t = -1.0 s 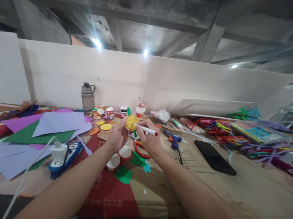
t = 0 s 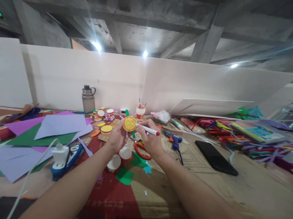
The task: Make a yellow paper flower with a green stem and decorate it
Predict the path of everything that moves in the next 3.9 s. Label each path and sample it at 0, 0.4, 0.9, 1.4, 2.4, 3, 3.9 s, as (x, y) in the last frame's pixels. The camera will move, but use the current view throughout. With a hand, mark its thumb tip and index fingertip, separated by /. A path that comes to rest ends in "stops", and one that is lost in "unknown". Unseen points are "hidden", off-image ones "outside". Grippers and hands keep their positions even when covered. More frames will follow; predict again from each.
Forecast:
round yellow paper flower with green stem: (130, 123) (122, 122) (118, 121) (116, 122) (121, 122) (127, 126) (117, 119)
white marker with red end: (149, 130) (143, 128) (130, 137) (128, 142) stops
left hand: (125, 119)/(131, 116) (117, 117)/(123, 115) (113, 117)/(120, 116) (109, 116)/(118, 116) (118, 119)/(123, 118) (123, 121)/(125, 120) (113, 115)/(117, 112)
right hand: (139, 125)/(140, 127) (138, 127)/(135, 124) (133, 144)/(128, 132) (145, 128)/(140, 123) (133, 134)/(134, 123) (140, 127)/(139, 122) (141, 134)/(139, 135)

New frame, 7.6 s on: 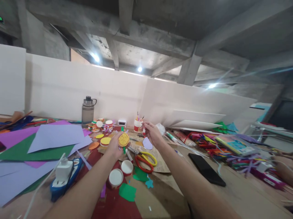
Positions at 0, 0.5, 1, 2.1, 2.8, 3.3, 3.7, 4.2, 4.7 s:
round yellow paper flower with green stem: (124, 140) (132, 144) (137, 146) (138, 149) stops
thin red pen: (144, 128) (150, 133) (158, 145) (155, 145) stops
left hand: (123, 132)/(123, 133) (135, 137)/(134, 134) (142, 141)/(140, 137) (145, 143)/(142, 134) stops
right hand: (144, 124)/(143, 124) (150, 131)/(148, 135) (144, 137)/(144, 138) stops

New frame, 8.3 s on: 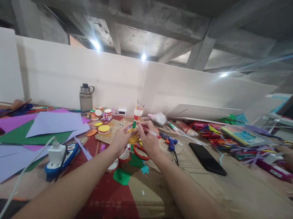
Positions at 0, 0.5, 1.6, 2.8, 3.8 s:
thin red pen: (152, 132) (151, 132) (152, 132) (152, 132) (144, 133)
left hand: (140, 130)/(138, 121) (141, 131)/(138, 121) (140, 131)/(138, 122) (138, 130)/(135, 121) (132, 126)/(128, 123)
right hand: (139, 125)/(139, 126) (139, 126)/(138, 127) (139, 125)/(139, 127) (140, 125)/(140, 126) (133, 129)/(132, 130)

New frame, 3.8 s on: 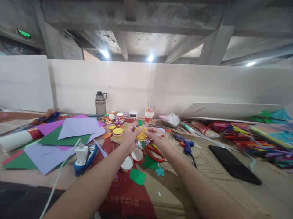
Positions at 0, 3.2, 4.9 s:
round yellow paper flower with green stem: (141, 134) (149, 124) hidden
thin red pen: (156, 134) (164, 128) (163, 130)
left hand: (145, 127)/(140, 125) (119, 124)/(118, 124) unknown
right hand: (145, 131)/(145, 131) (155, 123)/(155, 124) (155, 124)/(153, 124)

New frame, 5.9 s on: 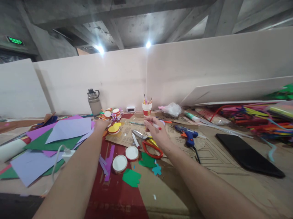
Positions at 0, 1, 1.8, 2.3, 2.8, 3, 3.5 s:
thin red pen: (155, 125) (154, 127) (149, 134) (148, 132) stops
left hand: (111, 122)/(105, 121) (124, 111)/(125, 111) (116, 121)/(116, 122) unknown
right hand: (145, 121)/(145, 121) (145, 123)/(145, 122) (144, 131)/(144, 128) (143, 130)/(141, 127) (141, 132)/(139, 130) stops

